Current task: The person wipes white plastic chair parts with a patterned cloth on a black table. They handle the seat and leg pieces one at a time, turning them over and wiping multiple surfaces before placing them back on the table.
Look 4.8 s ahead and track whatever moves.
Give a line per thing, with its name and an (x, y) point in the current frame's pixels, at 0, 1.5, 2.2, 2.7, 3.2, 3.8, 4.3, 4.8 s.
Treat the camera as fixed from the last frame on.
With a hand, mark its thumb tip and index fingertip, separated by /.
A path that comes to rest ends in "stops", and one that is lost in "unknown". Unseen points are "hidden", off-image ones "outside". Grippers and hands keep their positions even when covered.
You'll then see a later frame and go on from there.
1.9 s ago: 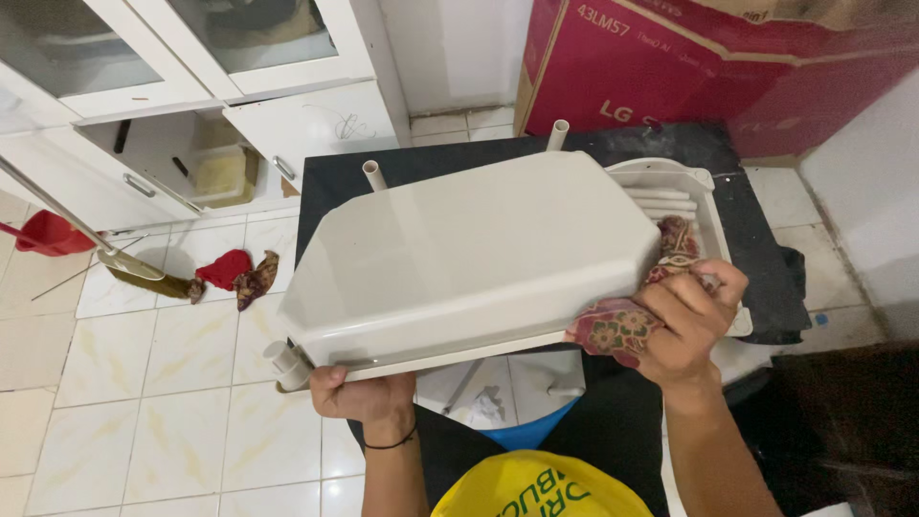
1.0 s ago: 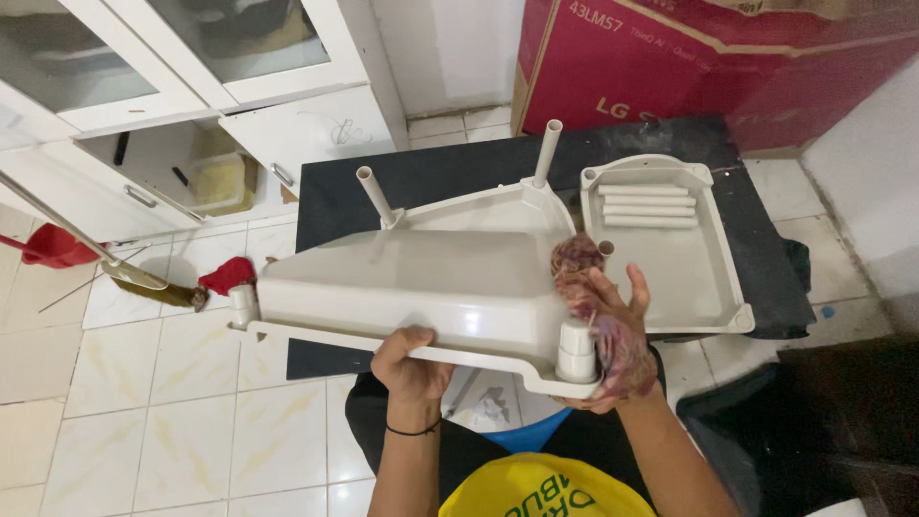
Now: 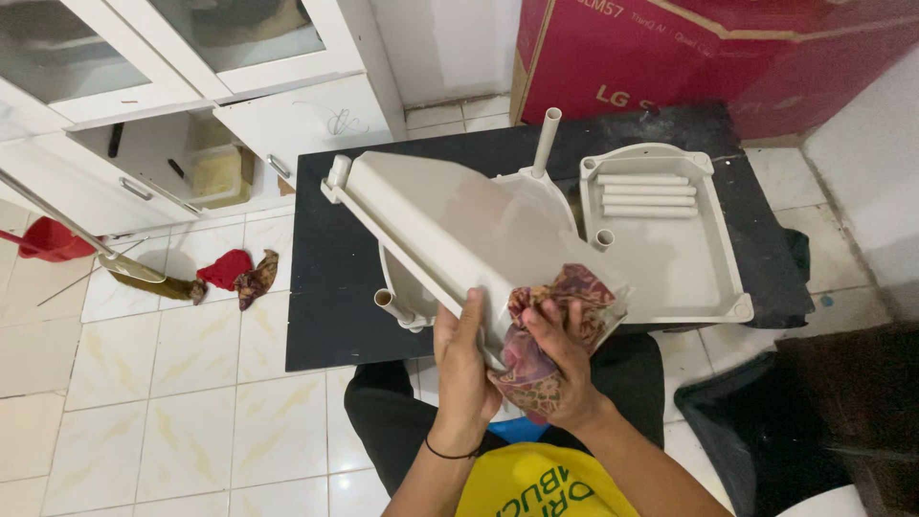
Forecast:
white plastic tray without legs: (467, 251) (475, 282) (477, 256) (477, 265) (478, 273) (485, 261) (488, 269) (519, 334)
patterned batik cloth: (546, 337) (525, 395) (531, 334) (511, 364) (510, 372) (510, 370) (509, 377) (502, 344)
left hand: (471, 294)/(475, 273) (441, 263)/(481, 260) (483, 300)/(505, 279) (425, 283)/(486, 261) (404, 296)/(468, 254) (470, 323)/(527, 303) (451, 359)/(497, 298) (450, 300)/(514, 290)
right hand: (496, 374)/(522, 328) (504, 409)/(522, 328) (512, 324)/(550, 262) (479, 409)/(472, 394) (473, 417)/(487, 336) (488, 395)/(547, 267) (485, 448)/(496, 335) (475, 375)/(506, 266)

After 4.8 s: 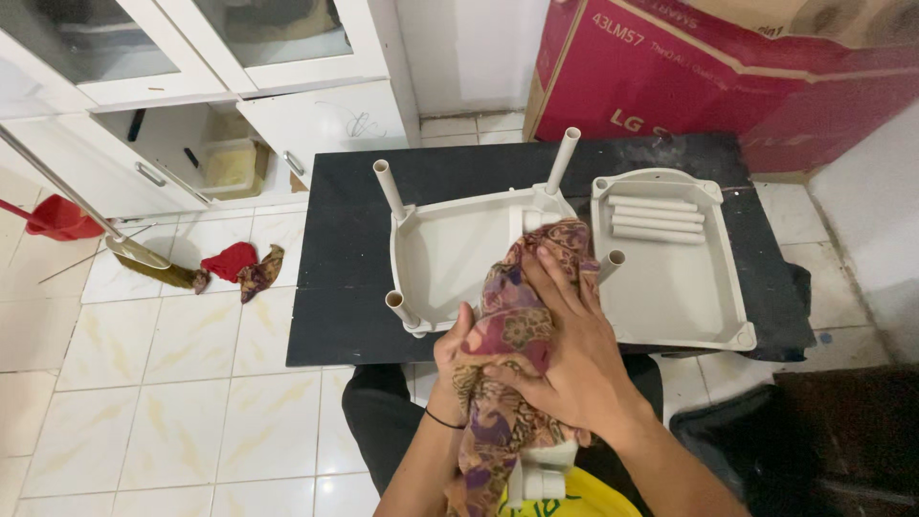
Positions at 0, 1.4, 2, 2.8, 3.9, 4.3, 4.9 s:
white plastic tray without legs: (528, 337) (505, 261) (498, 304) (515, 251) (515, 290) (523, 277) (530, 241)
patterned batik cloth: (514, 345) (519, 348) (538, 283) (502, 358) (570, 273) (545, 334) (568, 337)
left hand: (462, 299)/(525, 294) (484, 295)/(521, 286) (518, 317)/(538, 307) (471, 257)/(520, 260) (480, 273)/(495, 268) (479, 309)/(504, 326) (501, 337)/(512, 331)
right hand: (485, 374)/(522, 267) (521, 391)/(499, 375) (529, 255)/(540, 214) (531, 363)/(523, 343) (559, 313)/(556, 253) (542, 391)/(538, 318) (553, 362)/(538, 347)

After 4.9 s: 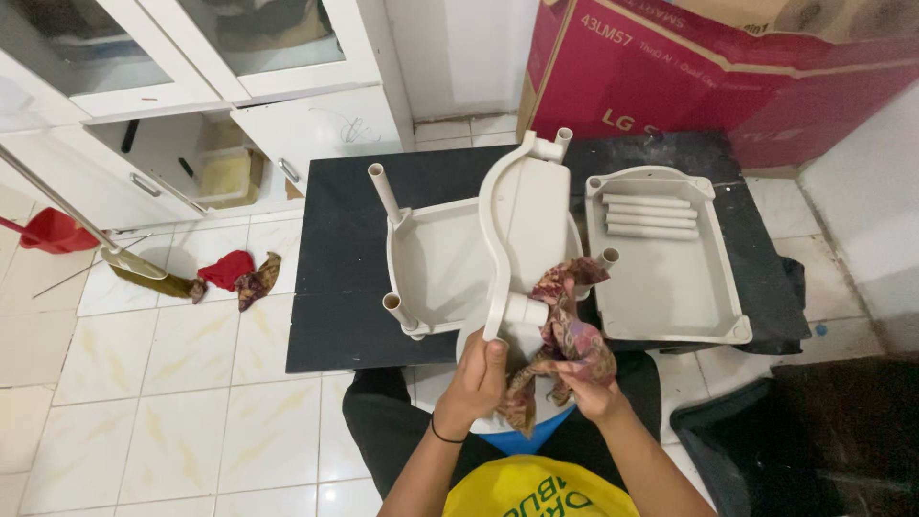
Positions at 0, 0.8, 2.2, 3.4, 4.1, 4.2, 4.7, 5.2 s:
white plastic tray without legs: (524, 244) (512, 335) (497, 291) (508, 275) (547, 248) (550, 246) (551, 309) (521, 291)
patterned batik cloth: (564, 337) (546, 335) (525, 391) (541, 358) (564, 367) (564, 359) (582, 263) (550, 333)
left hand: (498, 338)/(509, 333) (486, 298)/(522, 319) (452, 219)/(487, 249) (490, 280)/(490, 226) (539, 332)/(552, 296) (536, 346)/(548, 296) (598, 417)/(570, 326) (540, 357)/(527, 305)
right hand: (551, 363)/(535, 348) (524, 349)/(532, 296) (511, 417)/(539, 353) (535, 380)/(534, 342) (543, 379)/(550, 337) (555, 376)/(554, 337) (575, 282)/(587, 235) (548, 377)/(542, 328)

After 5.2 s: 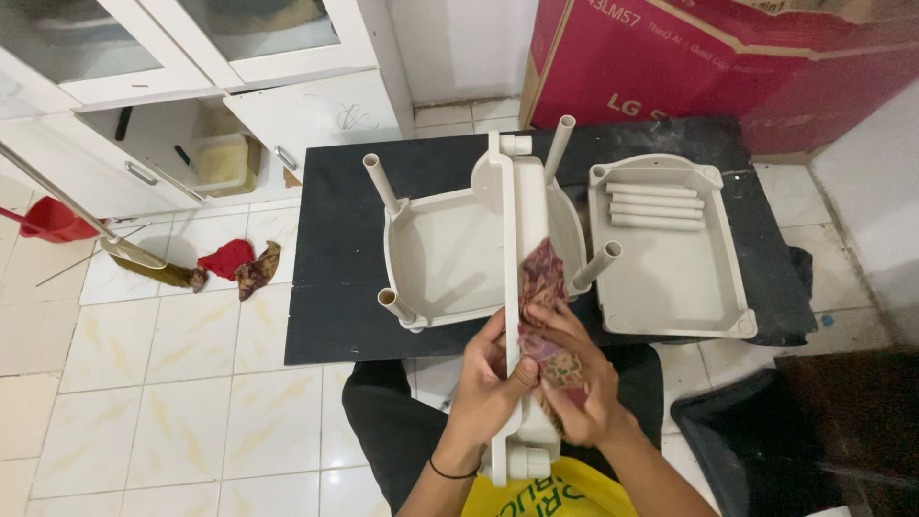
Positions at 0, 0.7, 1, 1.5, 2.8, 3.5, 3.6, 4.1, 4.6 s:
white plastic tray without legs: (520, 287) (501, 268) (498, 286) (497, 270) (518, 239) (519, 236) (515, 234) (516, 228) (496, 237)
patterned batik cloth: (549, 330) (527, 343) (521, 306) (520, 357) (536, 339) (537, 279) (532, 285) (535, 297) (536, 343)
left hand: (538, 356)/(526, 301) (504, 322)/(506, 287) (493, 314)/(504, 291) (485, 294)/(503, 282) (508, 323)/(503, 298) (533, 372)/(502, 288) (525, 359)/(501, 286) (532, 349)/(499, 285) (511, 321)/(475, 272)
right hand: (545, 375)/(540, 325) (531, 376)/(514, 333) (524, 325)/(518, 284) (522, 406)/(511, 365) (538, 366)/(523, 341) (536, 276)/(524, 264) (534, 293)/(534, 252) (536, 322)/(532, 280) (536, 349)/(523, 353)

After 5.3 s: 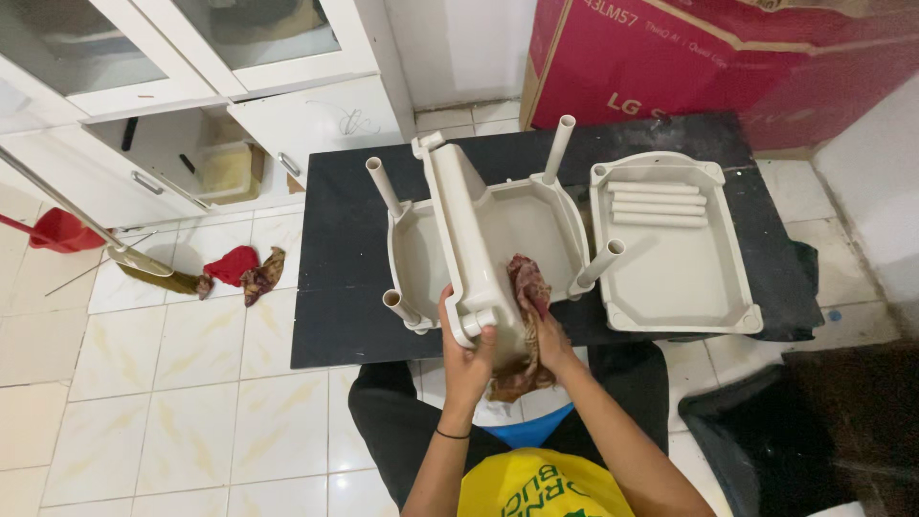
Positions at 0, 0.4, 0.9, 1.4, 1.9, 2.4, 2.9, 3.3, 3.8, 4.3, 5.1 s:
white plastic tray without legs: (477, 251) (465, 249) (453, 253) (442, 222) (540, 188) (670, 172) (742, 170) (754, 189) (671, 219) (665, 228) (662, 222)
patterned batik cloth: (527, 316) (522, 352) (532, 305) (534, 258) (526, 262) (518, 265) stops
left hand: (491, 324)/(454, 285) (486, 314)/(449, 277) (469, 315)/(435, 284) (438, 355)/(398, 306) (645, 368)/(599, 300) (788, 357)/(804, 266) (703, 280)/(696, 246) (658, 277)/(640, 237) (611, 294)/(592, 267) (610, 291)/(595, 264) (617, 289)/(600, 275)
right hand: (533, 311)/(524, 296) (530, 320)/(526, 311) (542, 255)/(541, 255) (534, 277)/(543, 240) (589, 368)/(575, 339) (695, 366)/(681, 331) (757, 333)/(787, 293) (783, 331)/(782, 295) (704, 316)/(717, 299) (691, 316)/(742, 322) (698, 307)/(705, 305)

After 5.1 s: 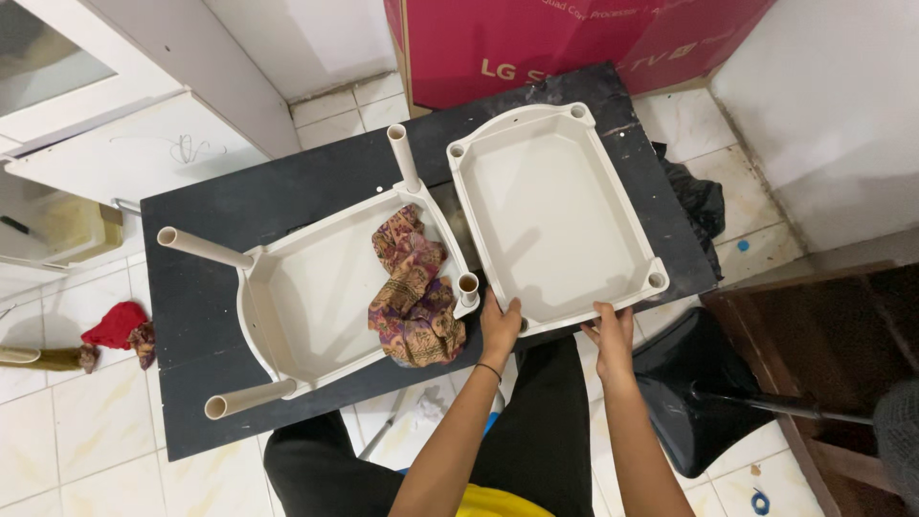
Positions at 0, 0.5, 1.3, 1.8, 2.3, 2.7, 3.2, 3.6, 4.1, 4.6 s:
patterned batik cloth: (412, 292) (412, 292) (421, 284) (410, 292) (427, 271) (419, 241) (420, 256) (426, 264) (407, 238) (434, 258)
left hand: (516, 298)/(499, 283) (509, 347)/(505, 333) (386, 383)/(364, 356) (379, 370)/(375, 352) (376, 330)/(356, 309) (375, 333)/(354, 299) stops
right hand: (599, 304)/(609, 296) (563, 327)/(601, 300) (404, 373)/(390, 336) (381, 385)/(368, 352) (392, 328)/(396, 298) (372, 278)/(380, 254) (390, 312)/(387, 286) (401, 332)/(406, 311) (359, 276)/(369, 251) (401, 323)/(424, 300)

